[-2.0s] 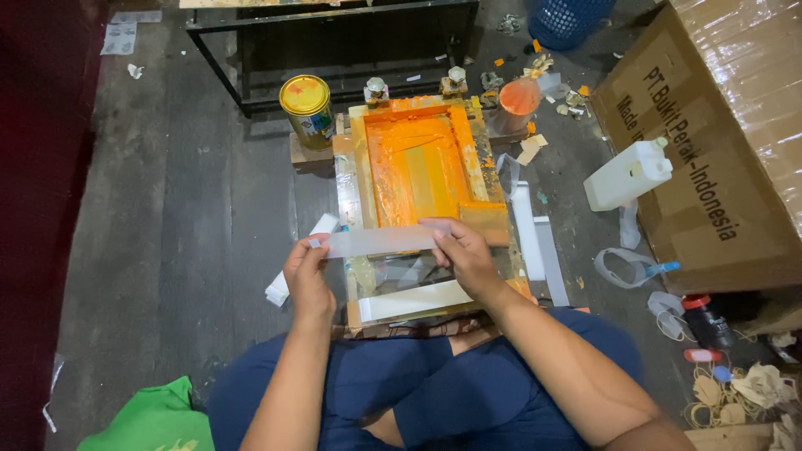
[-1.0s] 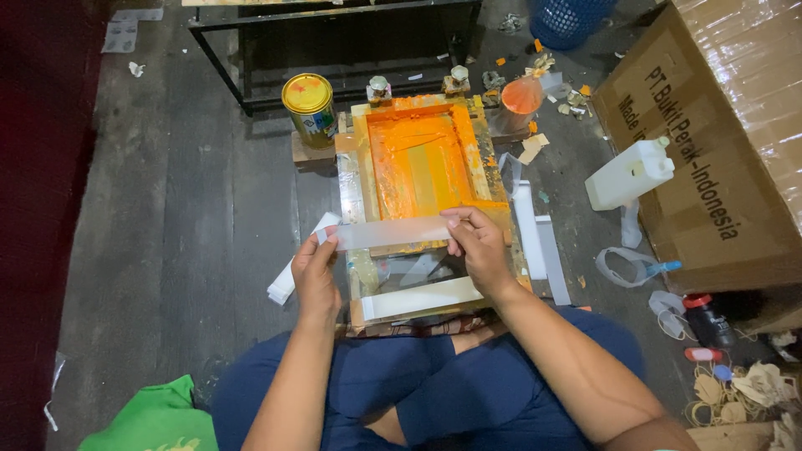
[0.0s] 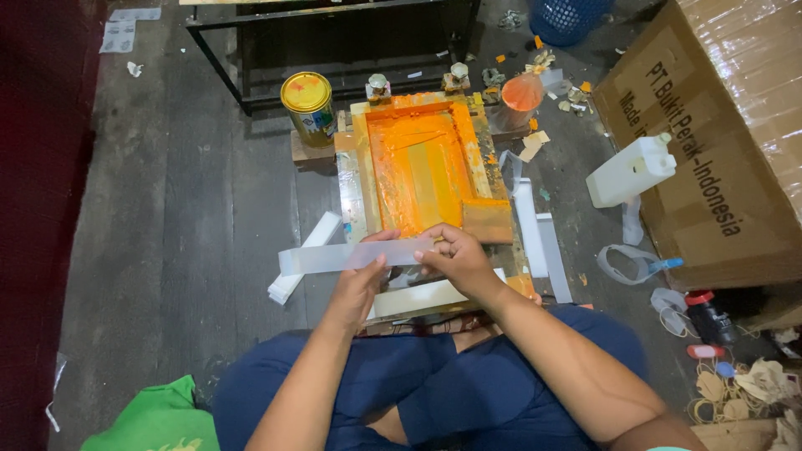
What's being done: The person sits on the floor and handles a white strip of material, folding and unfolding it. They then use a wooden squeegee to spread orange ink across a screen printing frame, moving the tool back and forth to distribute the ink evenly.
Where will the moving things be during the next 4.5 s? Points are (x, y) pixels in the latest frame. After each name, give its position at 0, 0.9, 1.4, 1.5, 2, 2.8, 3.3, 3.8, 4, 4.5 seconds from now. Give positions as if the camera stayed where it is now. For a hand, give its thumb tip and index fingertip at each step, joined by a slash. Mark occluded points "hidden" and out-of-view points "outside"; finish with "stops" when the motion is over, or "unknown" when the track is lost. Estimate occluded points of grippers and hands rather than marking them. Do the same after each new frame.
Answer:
translucent white strip: (357, 256) (373, 263) (358, 259) (358, 258) (361, 254) (399, 237) (406, 230) (410, 224) stops
left hand: (388, 253)/(392, 231) (404, 261)/(417, 251) (395, 254)/(409, 248) (393, 252)/(407, 246) (381, 246)/(395, 239) (370, 247)/(373, 235) (361, 235)/(361, 231) (343, 235)/(340, 228) stops
right hand: (417, 257)/(417, 239) (410, 269)/(412, 262) (415, 266)/(416, 258) (415, 264)/(416, 257) (424, 253)/(426, 246) (455, 224)/(458, 220) (460, 218)/(463, 213) (458, 215)/(461, 210) stops

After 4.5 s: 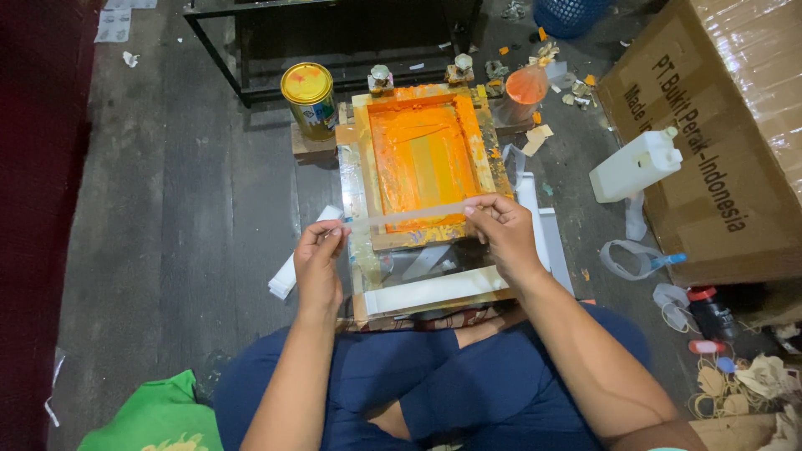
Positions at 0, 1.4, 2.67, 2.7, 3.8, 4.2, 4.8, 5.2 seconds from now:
translucent white strip: (409, 215) (420, 215) (473, 247) (470, 247) (389, 236) (383, 231) (378, 239) (365, 249)
left hand: (339, 229)/(336, 224) (353, 236)/(343, 222) (398, 254)/(394, 243) (396, 252)/(392, 242) (327, 230)/(316, 222) (319, 227)/(310, 219) (362, 239)/(365, 218) (383, 249)/(384, 227)
right hand: (465, 208)/(464, 201) (478, 206)/(477, 188) (415, 250)/(407, 233) (416, 250)/(408, 232) (433, 239)/(426, 222) (443, 228)/(434, 213) (435, 239)/(430, 225) (422, 252)/(418, 243)

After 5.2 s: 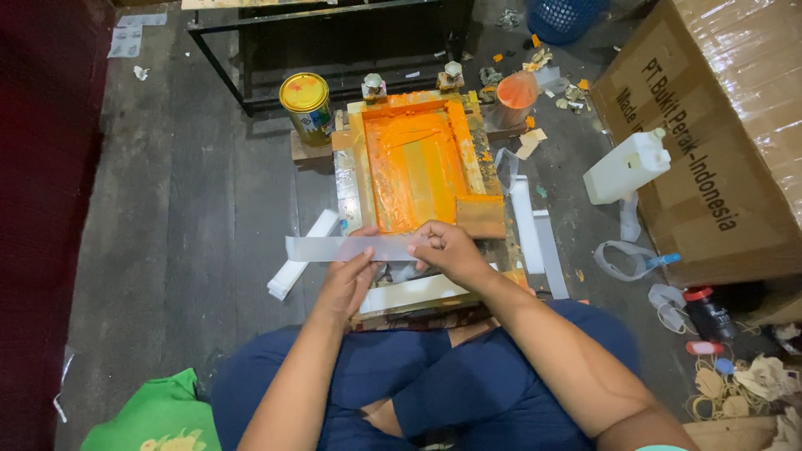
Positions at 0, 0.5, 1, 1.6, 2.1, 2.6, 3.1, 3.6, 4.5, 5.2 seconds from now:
translucent white strip: (357, 248) (345, 260) (352, 262) (370, 256) (389, 246) (406, 236) (421, 229) (422, 229) (427, 223) (429, 222)
left hand: (374, 247)/(376, 227) (394, 258)/(398, 243) (394, 257)/(394, 249) (392, 256)/(387, 241) (389, 256)/(382, 237) (390, 257)/(382, 236) (389, 256)/(382, 236) (389, 255)/(382, 236) (380, 251)/(376, 232) (376, 249)/(373, 230)
right hand: (411, 251)/(408, 242) (406, 263)/(407, 259) (412, 260)/(414, 255) (423, 241)/(426, 238) (439, 219)/(444, 219) (453, 206)/(457, 208) (466, 199)/(471, 201) (468, 199)/(474, 200) (472, 195)/(477, 197) (482, 192)/(488, 194)

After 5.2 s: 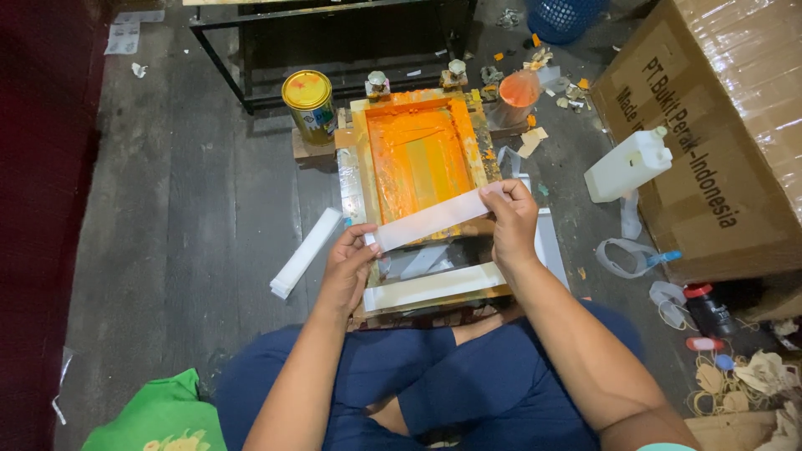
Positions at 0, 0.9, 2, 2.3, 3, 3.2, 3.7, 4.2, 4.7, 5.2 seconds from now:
translucent white strip: (432, 219) (430, 220) (366, 236) (334, 254) (280, 238) (290, 246) (303, 253) stops
left hand: (380, 247)/(376, 228) (380, 249)/(374, 226) (313, 247)/(317, 230) (284, 265)/(286, 257) (247, 276)/(253, 263) (261, 280)/(267, 274) (284, 285)/(279, 279) (284, 279)/(273, 271) (293, 283)/(282, 273) (294, 285)/(281, 272)
right hand: (486, 189)/(491, 191) (482, 191)/(488, 193) (416, 236)/(419, 229) (385, 254)/(383, 247) (304, 204)/(303, 204) (312, 214)/(314, 215) (328, 226)/(328, 223) (325, 232)/(316, 220) (325, 240)/(313, 217) (328, 244)/(316, 218)

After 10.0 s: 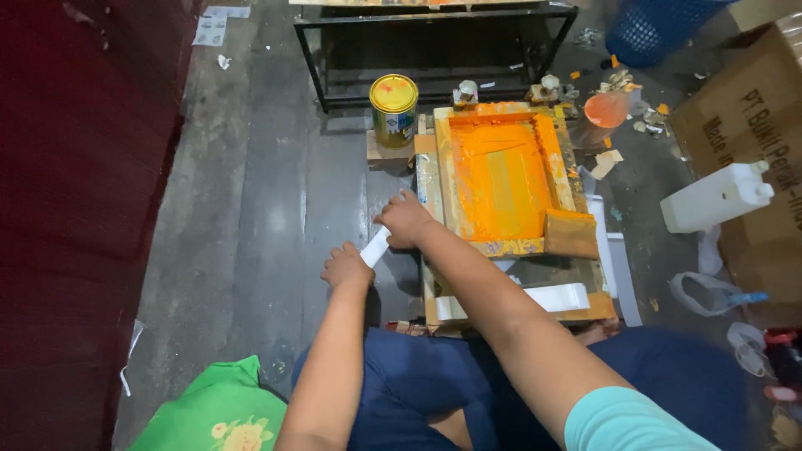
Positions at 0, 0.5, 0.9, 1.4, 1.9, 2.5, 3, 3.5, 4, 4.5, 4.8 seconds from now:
translucent white strip: (538, 299) (538, 299) (538, 299) (538, 299) (538, 299) (538, 299) (526, 308) (525, 304) (534, 297) (527, 252) (519, 242)
left hand: (361, 272)/(349, 258) (409, 257)/(381, 238) (494, 324)/(484, 276) (492, 323)/(480, 289) (490, 321)/(478, 294) (497, 323)/(483, 294) (498, 322)/(484, 294) (495, 318)/(484, 293) (495, 309)/(488, 280) (466, 254)/(452, 228) (457, 241)/(449, 228)
right hand: (390, 238)/(377, 223) (442, 260)/(432, 238) (544, 300)/(533, 268) (541, 316)/(521, 273) (539, 299)/(524, 279) (542, 307)/(525, 285) (545, 315)/(532, 286) (546, 310)/(536, 286) (565, 304)/(545, 272) (572, 264)/(564, 236) (565, 254)/(557, 228)

